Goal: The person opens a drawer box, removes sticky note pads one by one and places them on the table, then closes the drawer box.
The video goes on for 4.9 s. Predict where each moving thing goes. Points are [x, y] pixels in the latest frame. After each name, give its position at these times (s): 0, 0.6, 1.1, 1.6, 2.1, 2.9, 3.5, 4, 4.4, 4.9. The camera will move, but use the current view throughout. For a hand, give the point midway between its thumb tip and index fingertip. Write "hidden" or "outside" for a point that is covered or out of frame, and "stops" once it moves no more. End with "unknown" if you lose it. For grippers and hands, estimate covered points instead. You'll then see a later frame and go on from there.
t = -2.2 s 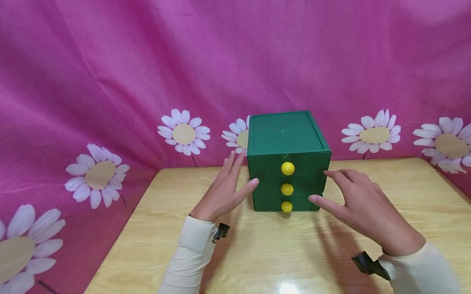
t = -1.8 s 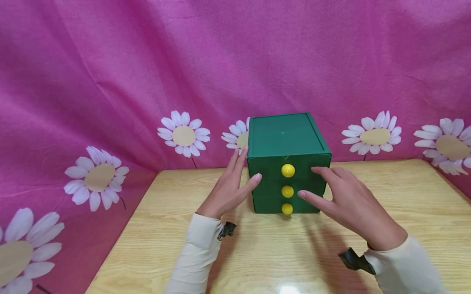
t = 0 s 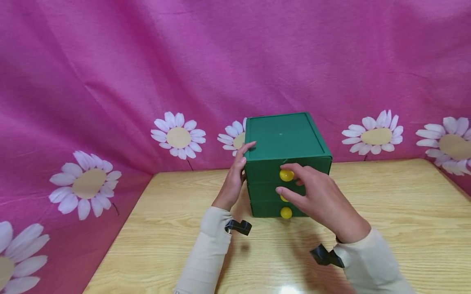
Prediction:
green drawer with yellow knob: [286, 171] [286, 171] [285, 173] [285, 175] [285, 179] [285, 182] [286, 185] [287, 187] [286, 189] [287, 191]
right hand: [280, 179] [283, 176] [283, 178] [281, 182] [282, 186] [282, 191] [282, 196] [284, 200] [285, 205] [286, 206]

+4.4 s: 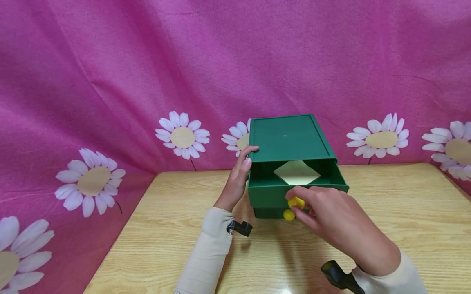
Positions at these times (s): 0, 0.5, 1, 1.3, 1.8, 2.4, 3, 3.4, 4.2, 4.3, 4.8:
green drawer with yellow knob: [291, 190] [292, 193] [293, 195] [293, 197] [294, 202] [296, 207] [298, 210] [299, 212] stops
right hand: [290, 206] [291, 208] [293, 211] [294, 214] [295, 221] [296, 230] [296, 235] [297, 239] [297, 231] [297, 226] [307, 208]

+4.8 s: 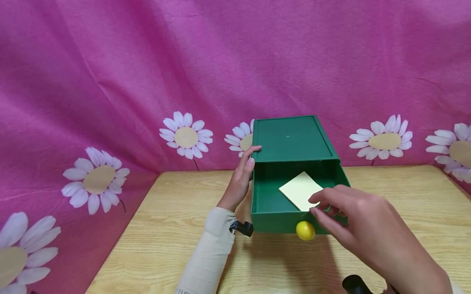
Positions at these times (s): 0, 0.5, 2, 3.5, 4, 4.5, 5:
right hand: [310, 208] [313, 199] [305, 199] [301, 198] stops

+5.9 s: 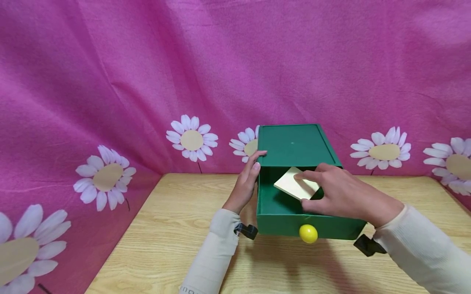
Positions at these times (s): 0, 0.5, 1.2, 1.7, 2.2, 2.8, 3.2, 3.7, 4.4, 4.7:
pale yellow sticky note pad: [297, 184] [301, 183] [312, 183] [331, 178] [349, 176] [373, 179] [380, 185] [384, 187] [390, 188] [388, 191]
right hand: [299, 187] [303, 183] [315, 184] [333, 181] [351, 178] [371, 181] [380, 187] [383, 189] [387, 188] [385, 192]

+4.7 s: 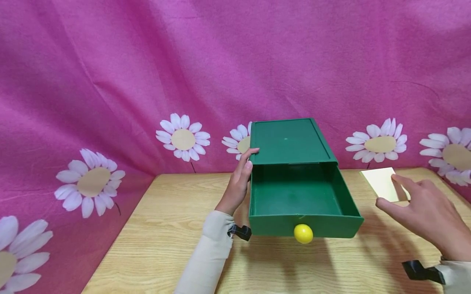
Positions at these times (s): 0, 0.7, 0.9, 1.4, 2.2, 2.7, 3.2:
pale yellow sticky note pad: [384, 185] [381, 194] [381, 196] [380, 201] [382, 209] [382, 215] [383, 218]
right hand: [381, 187] [377, 196] [377, 197] [378, 200] [378, 217] [378, 222] [378, 226]

